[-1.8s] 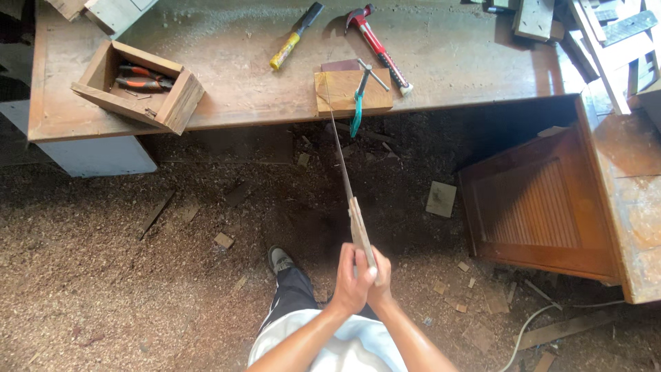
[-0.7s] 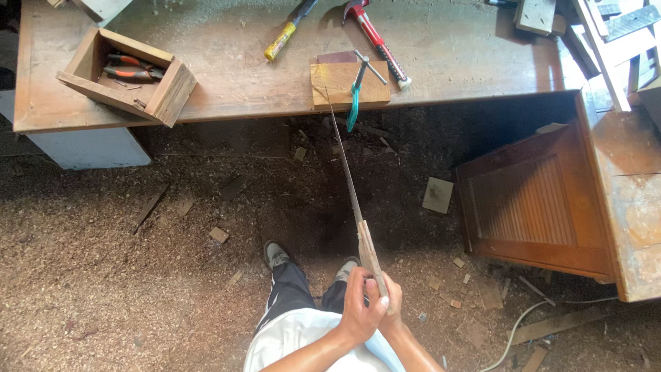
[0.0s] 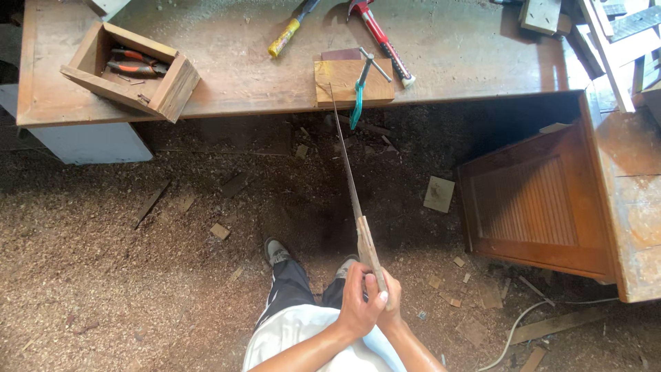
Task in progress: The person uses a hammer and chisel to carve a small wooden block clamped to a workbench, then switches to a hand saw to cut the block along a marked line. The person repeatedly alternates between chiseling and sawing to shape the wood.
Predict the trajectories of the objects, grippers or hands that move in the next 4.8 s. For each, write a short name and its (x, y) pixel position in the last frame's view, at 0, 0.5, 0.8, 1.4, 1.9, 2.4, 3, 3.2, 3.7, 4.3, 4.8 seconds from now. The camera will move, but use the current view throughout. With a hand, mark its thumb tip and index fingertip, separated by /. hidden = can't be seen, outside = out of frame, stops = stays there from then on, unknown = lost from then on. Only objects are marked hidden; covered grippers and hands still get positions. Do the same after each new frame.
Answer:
hand saw with wooden handle: (353, 198) (351, 180) (354, 194) (357, 175) (334, 129) (326, 77) (321, 62) (320, 58) (318, 57) (319, 66) (321, 83)
left hand: (384, 292)/(373, 278) (380, 266)/(368, 255) (386, 287)/(373, 271) (384, 265)/(373, 252) (353, 205)/(345, 195) (337, 145)/(331, 141) (336, 130)/(327, 126) (334, 128)/(326, 124) (335, 122)/(327, 121) (333, 124)/(329, 131) (335, 146)/(329, 145)
right hand: (369, 277)/(367, 277) (365, 252)/(362, 253) (370, 270)/(366, 270) (371, 248)/(365, 247) (341, 196)/(340, 199) (328, 137)/(330, 147) (329, 127)/(328, 136) (329, 127)/(329, 136) (327, 121)/(327, 129) (329, 131)/(329, 136) (333, 153)/(334, 158)

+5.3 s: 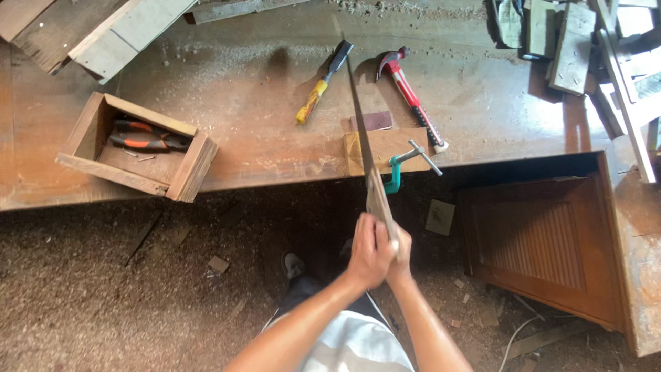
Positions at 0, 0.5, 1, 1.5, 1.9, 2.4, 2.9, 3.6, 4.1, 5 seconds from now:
hand saw with wooden handle: (368, 155) (367, 150) (370, 173) (373, 187) (373, 162) (372, 165) (370, 180) (387, 193) (377, 183) (372, 160)
left hand: (390, 239)/(381, 232) (389, 233)/(380, 227) (394, 255)/(387, 254) (399, 277)/(387, 269) (394, 241)/(385, 236) (392, 243)/(381, 237) (395, 269)/(383, 259) (404, 290)/(392, 274) (403, 278)/(389, 263) (392, 242)/(381, 234)
right hand: (378, 231)/(376, 230) (378, 222)/(377, 226) (381, 247)/(374, 253) (383, 264)/(381, 269) (382, 237)/(379, 242) (378, 232)/(374, 236) (382, 257)/(377, 262) (388, 270)/(384, 273) (384, 258)/(380, 261) (376, 231)/(374, 237)

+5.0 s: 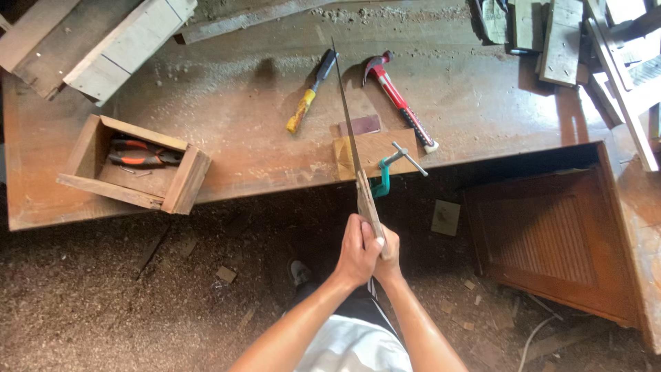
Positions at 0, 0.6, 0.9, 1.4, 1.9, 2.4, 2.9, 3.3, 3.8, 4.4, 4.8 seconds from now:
hand saw with wooden handle: (355, 158) (357, 177) (360, 182) (360, 185) (358, 175) (363, 191) (361, 193) (356, 178) (356, 173) (357, 168) (359, 194)
left hand: (377, 237)/(368, 230) (343, 215)/(341, 218) (360, 159)/(344, 174) (360, 159)/(350, 172) (357, 153)/(355, 164) (361, 163)/(355, 176) (360, 167)/(354, 175) (356, 154)/(351, 164) (355, 149)/(346, 159) (354, 147)/(346, 156) (360, 167)/(352, 175)
right hand: (364, 228)/(363, 234) (372, 251)/(370, 260) (368, 253)/(370, 263) (367, 250)/(371, 262) (367, 237)/(370, 250) (372, 248)/(378, 263) (371, 249)/(375, 264) (365, 237)/(370, 252) (365, 234)/(369, 248) (365, 233)/(369, 247) (369, 253)/(374, 268)

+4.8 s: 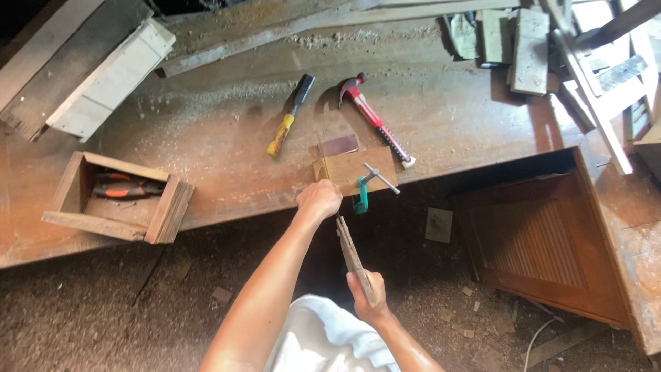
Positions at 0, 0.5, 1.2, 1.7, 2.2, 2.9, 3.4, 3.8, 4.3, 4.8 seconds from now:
hand saw with wooden handle: (339, 215) (335, 183) (340, 210) (333, 184) (332, 189) (336, 206) (337, 210) (341, 235) (332, 207) (346, 237)
left hand: (339, 188)/(332, 195) (331, 160)/(324, 168) (339, 185)/(331, 192) (329, 163)/(324, 169) (330, 163)/(322, 168) (335, 177)/(325, 184) (334, 186)/(328, 193) (334, 204)/(329, 213) (329, 180)/(320, 188) (344, 209)/(336, 220)
right hand: (351, 274)/(357, 288) (343, 245)/(349, 259) (350, 268)/(356, 280) (346, 248)/(350, 260) (341, 246)/(347, 260) (342, 268)/(348, 282) (346, 269)/(352, 283) (353, 296)/(360, 308) (344, 265)/(351, 279) (354, 304)/(356, 313)

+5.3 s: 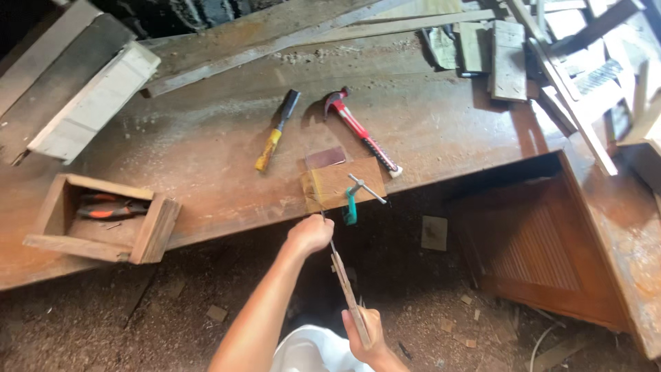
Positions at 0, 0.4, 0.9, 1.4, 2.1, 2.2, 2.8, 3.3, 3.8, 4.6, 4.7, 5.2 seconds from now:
hand saw with wooden handle: (332, 244) (324, 222) (356, 172) (421, 149) (408, 126) (408, 122) (436, 126) (441, 129) (438, 123) stops
maroon sandpaper block: (324, 159) (324, 159) (324, 159) (324, 159) (324, 159) (324, 159) (324, 159) (335, 159) (317, 196) (276, 157) (264, 161) (289, 162)
left hand: (329, 216)/(319, 220) (323, 197)/(313, 201) (309, 206)/(290, 181) (313, 173)/(309, 170) (322, 174)/(318, 163) (321, 182)/(318, 163) (317, 169)/(315, 166) (331, 161)/(318, 152) (306, 176)/(302, 175) (280, 161)/(276, 169) (273, 157)/(269, 167) (276, 154)/(256, 145)
right hand: (343, 309)/(351, 323) (328, 264)/(334, 274) (369, 270)/(370, 287) (435, 227)/(433, 246) (412, 174)/(415, 181) (406, 167)/(411, 176) (455, 167)/(469, 173) (476, 170)/(514, 170) (403, 148)/(420, 124) (387, 146)/(387, 135) (380, 150)/(378, 142) (370, 141)/(376, 127)

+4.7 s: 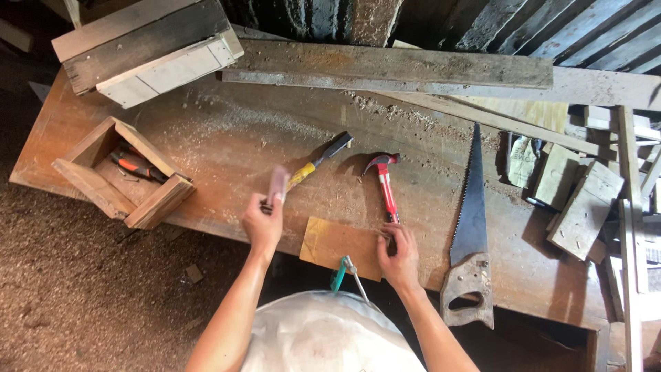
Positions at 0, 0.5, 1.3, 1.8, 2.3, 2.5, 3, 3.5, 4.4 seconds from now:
yellow-handled chisel: (313, 164) (308, 162) (281, 194) (261, 199) (265, 206) (270, 209) (290, 221) (295, 201) (280, 204)
red claw hammer: (388, 199) (385, 194) (385, 194) (387, 198) (387, 198) (386, 198) (389, 198) (403, 202) (370, 249)
maroon sandpaper block: (277, 187) (305, 194) stops
left hand: (279, 194)/(272, 200) (288, 188)/(275, 172) (247, 182)/(251, 181) (217, 182)/(233, 177) (226, 195)/(239, 187) (240, 197)/(246, 188) (287, 230)/(279, 211) (310, 199)/(302, 201) (283, 193)/(278, 196)
right hand: (382, 237)/(384, 228) (381, 220)/(394, 209) (383, 225)/(397, 229) (385, 226)/(397, 231) (385, 226)/(398, 231) (385, 227)/(397, 232) (388, 229)/(401, 231) (387, 234)/(391, 242) (342, 278)/(341, 281)

